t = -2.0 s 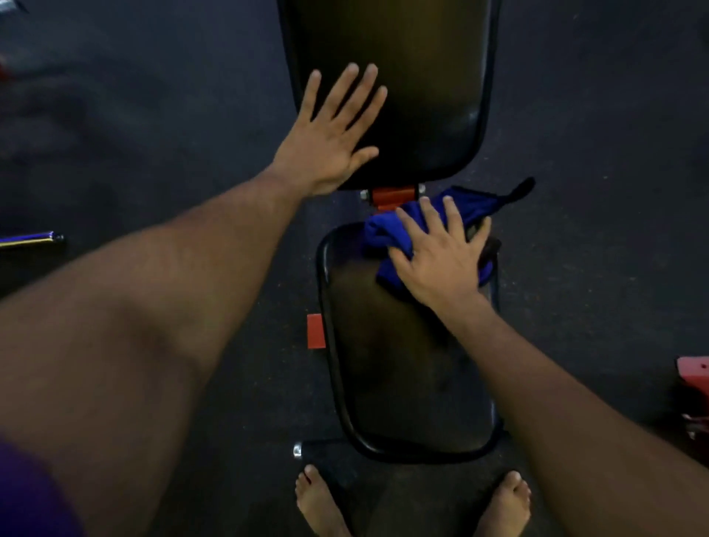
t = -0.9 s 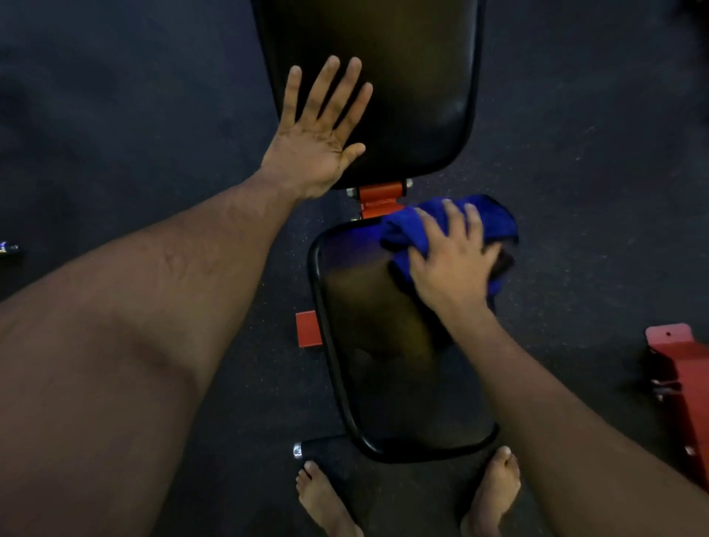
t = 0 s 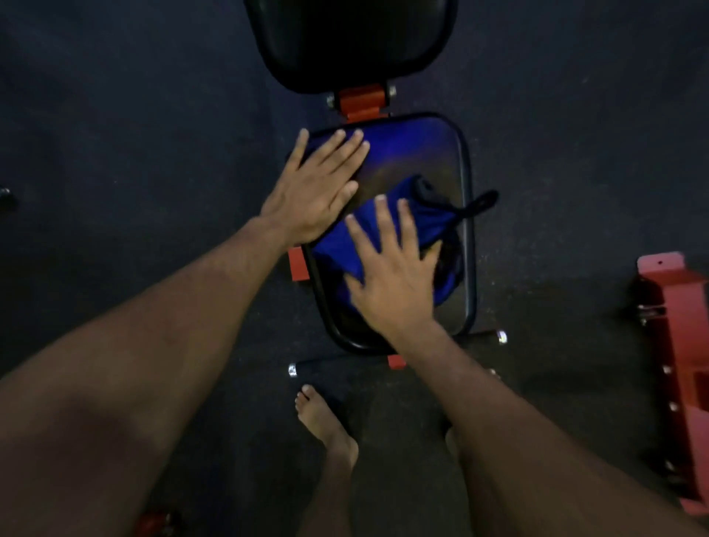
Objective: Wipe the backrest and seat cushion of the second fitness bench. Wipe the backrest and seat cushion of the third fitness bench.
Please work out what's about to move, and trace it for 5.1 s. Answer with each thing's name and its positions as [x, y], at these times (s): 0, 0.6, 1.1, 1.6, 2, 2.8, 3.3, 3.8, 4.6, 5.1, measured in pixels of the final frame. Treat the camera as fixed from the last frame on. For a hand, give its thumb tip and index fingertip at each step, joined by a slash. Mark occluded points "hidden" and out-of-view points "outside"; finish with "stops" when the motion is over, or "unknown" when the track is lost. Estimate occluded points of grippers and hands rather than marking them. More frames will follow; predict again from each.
blue cleaning cloth with black trim: [390, 244] [393, 237] [428, 199] [494, 434] hidden hidden hidden hidden hidden hidden
left hand: [349, 184]/[357, 149] [350, 178]/[358, 141] [347, 180]/[356, 144] [375, 336]/[408, 252] unknown
right hand: [350, 274]/[357, 217] [354, 275]/[356, 214] [376, 237]/[384, 186] [502, 427]/[459, 380] unknown

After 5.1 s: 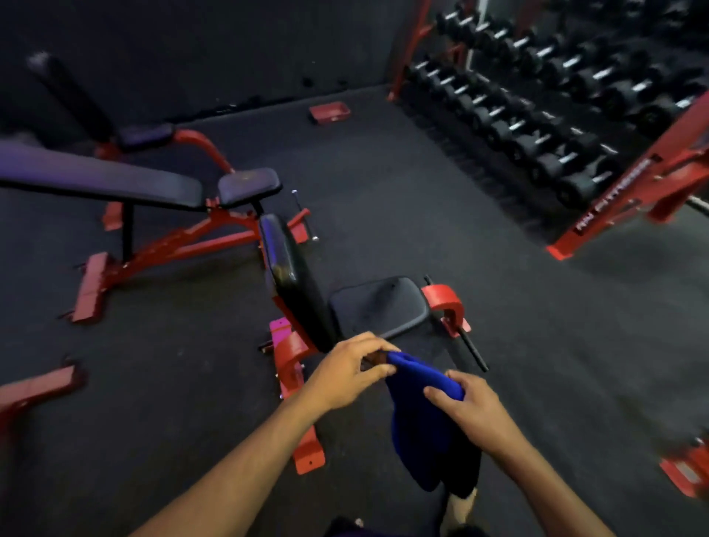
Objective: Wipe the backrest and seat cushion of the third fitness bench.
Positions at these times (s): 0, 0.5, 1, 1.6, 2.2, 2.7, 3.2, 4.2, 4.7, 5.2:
blue cleaning cloth with black trim: [430, 419] [422, 268] [338, 189] [298, 173] [267, 205] [281, 233] [284, 229] [314, 195] [312, 190] [280, 233]
left hand: [389, 363]/[395, 350] [317, 281]/[288, 258] [308, 273]/[275, 254] [297, 221]/[270, 202] [292, 227]/[270, 213] [290, 229]/[275, 210] [289, 227]/[274, 209] [293, 224]/[276, 209] [297, 227]/[279, 208] [287, 221]/[279, 216]
right hand: [426, 386]/[437, 397] [415, 253]/[415, 256] [329, 176]/[339, 180] [295, 170]/[306, 166] [269, 200]/[257, 206] [279, 235]/[277, 235] [284, 222]/[283, 229] [309, 182]/[307, 187] [307, 175]/[303, 181] [281, 229]/[275, 233]

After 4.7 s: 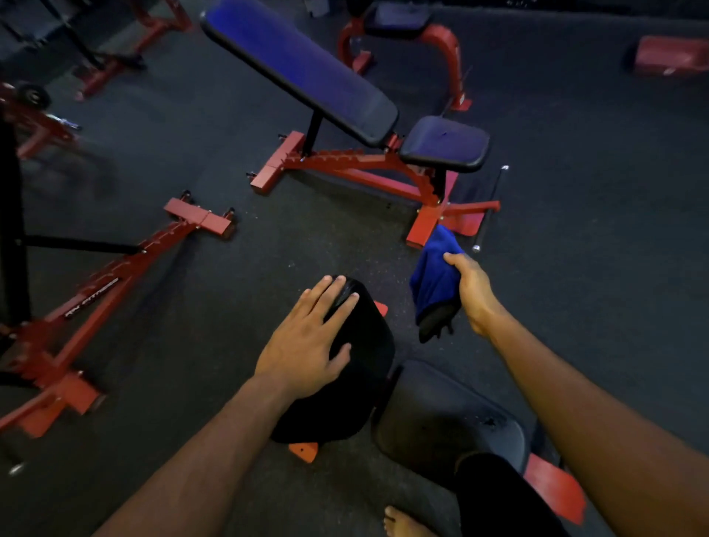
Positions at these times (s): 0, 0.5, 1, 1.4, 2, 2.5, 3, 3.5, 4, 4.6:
blue cleaning cloth with black trim: [436, 281] [370, 287] [361, 285] [357, 271] [403, 282] [378, 313] [387, 332] [385, 331] [396, 324] [403, 320]
left hand: [348, 344]/[352, 292] [350, 318]/[352, 296] [342, 311]/[350, 288] [343, 310]/[350, 284] [356, 309]/[354, 276] [369, 305]/[365, 284] [368, 302]/[366, 283] [368, 301]/[367, 282] [372, 305]/[367, 285] [334, 299]/[341, 270]
right hand: [445, 254]/[435, 256] [371, 287]/[370, 278] [358, 283]/[354, 278] [353, 263]/[346, 260] [403, 268]/[402, 267] [379, 310]/[374, 311] [380, 323]/[375, 325] [382, 323]/[380, 325] [386, 316]/[382, 317] [402, 298]/[396, 297]

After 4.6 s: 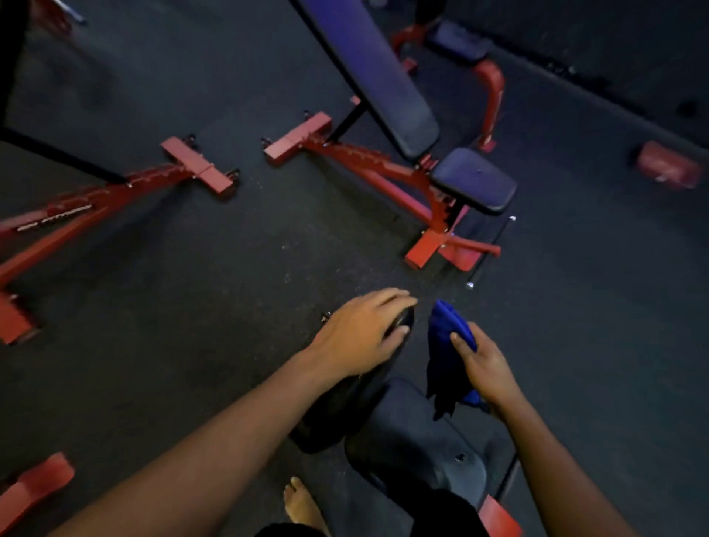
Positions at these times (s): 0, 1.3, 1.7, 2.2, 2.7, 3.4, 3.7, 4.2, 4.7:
blue cleaning cloth with black trim: [450, 357] [385, 422] [348, 446] [327, 420] [319, 438] [314, 412] [375, 333] [394, 318] [388, 334]
left hand: [403, 323]/[412, 295] [360, 344]/[389, 297] [349, 346]/[388, 301] [341, 302]/[395, 298] [364, 286]/[394, 309] [392, 353]/[378, 371] [400, 351]/[389, 378] [397, 364]/[380, 390] [368, 398]/[354, 425]
right hand: [454, 335]/[446, 332] [408, 416]/[407, 412] [361, 436]/[357, 437] [318, 403]/[327, 412] [314, 408]/[335, 438] [314, 384]/[321, 424] [402, 289]/[405, 314] [431, 295]/[402, 311] [420, 314]/[386, 357]

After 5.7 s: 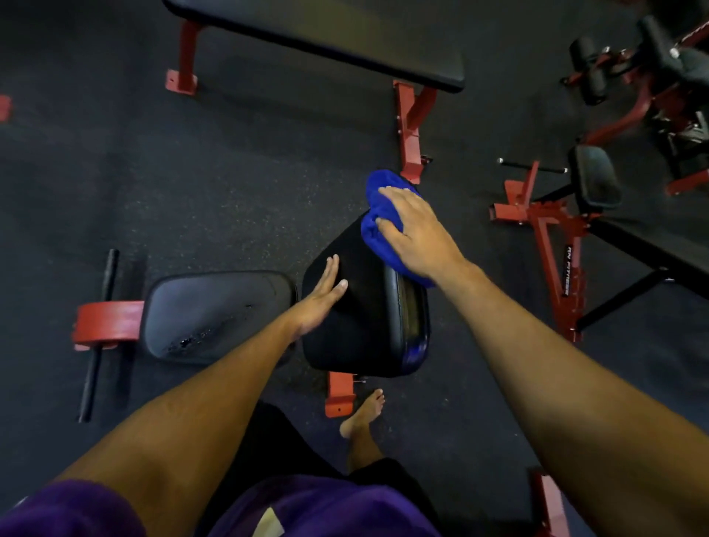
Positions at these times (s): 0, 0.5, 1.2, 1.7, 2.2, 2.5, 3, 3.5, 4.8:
blue cleaning cloth with black trim: [390, 224] [397, 226] [447, 207] [444, 187] [460, 189] [413, 196] [344, 246] [350, 235] [340, 233]
left hand: [346, 284]/[336, 259] [344, 289]/[333, 264] [413, 229]/[369, 214] [438, 229]/[390, 212] [427, 242]/[408, 214] [407, 221]/[360, 222] [396, 204]/[360, 217] [387, 210]/[359, 228] [386, 190]/[348, 218]
right hand: [383, 228]/[390, 194] [389, 228]/[391, 201] [453, 173]/[442, 184] [429, 155]/[422, 168] [445, 156]/[440, 172] [397, 167]/[385, 177] [331, 232]/[321, 244] [342, 226]/[329, 235] [323, 216]/[320, 227]

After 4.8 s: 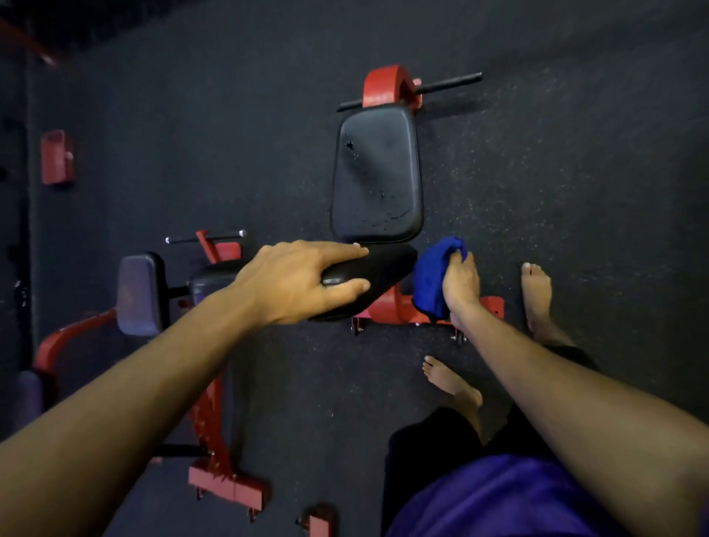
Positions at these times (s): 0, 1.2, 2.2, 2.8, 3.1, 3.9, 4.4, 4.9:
blue cleaning cloth with black trim: [436, 277] [415, 244] [461, 233] [484, 204] [431, 167] [332, 238] [371, 239] [327, 239]
left hand: [365, 282]/[368, 245] [363, 278]/[364, 246] [335, 240]/[338, 230] [299, 236]/[284, 230] [290, 219]/[264, 239] [295, 235]/[291, 248] [293, 232]/[293, 246] [291, 230]/[294, 246]
right hand: [454, 251]/[451, 254] [414, 241]/[407, 248] [460, 206]/[451, 215] [463, 166]/[469, 189] [395, 133]/[409, 167] [309, 230]/[323, 239] [368, 235]/[374, 233] [318, 230]/[325, 231]

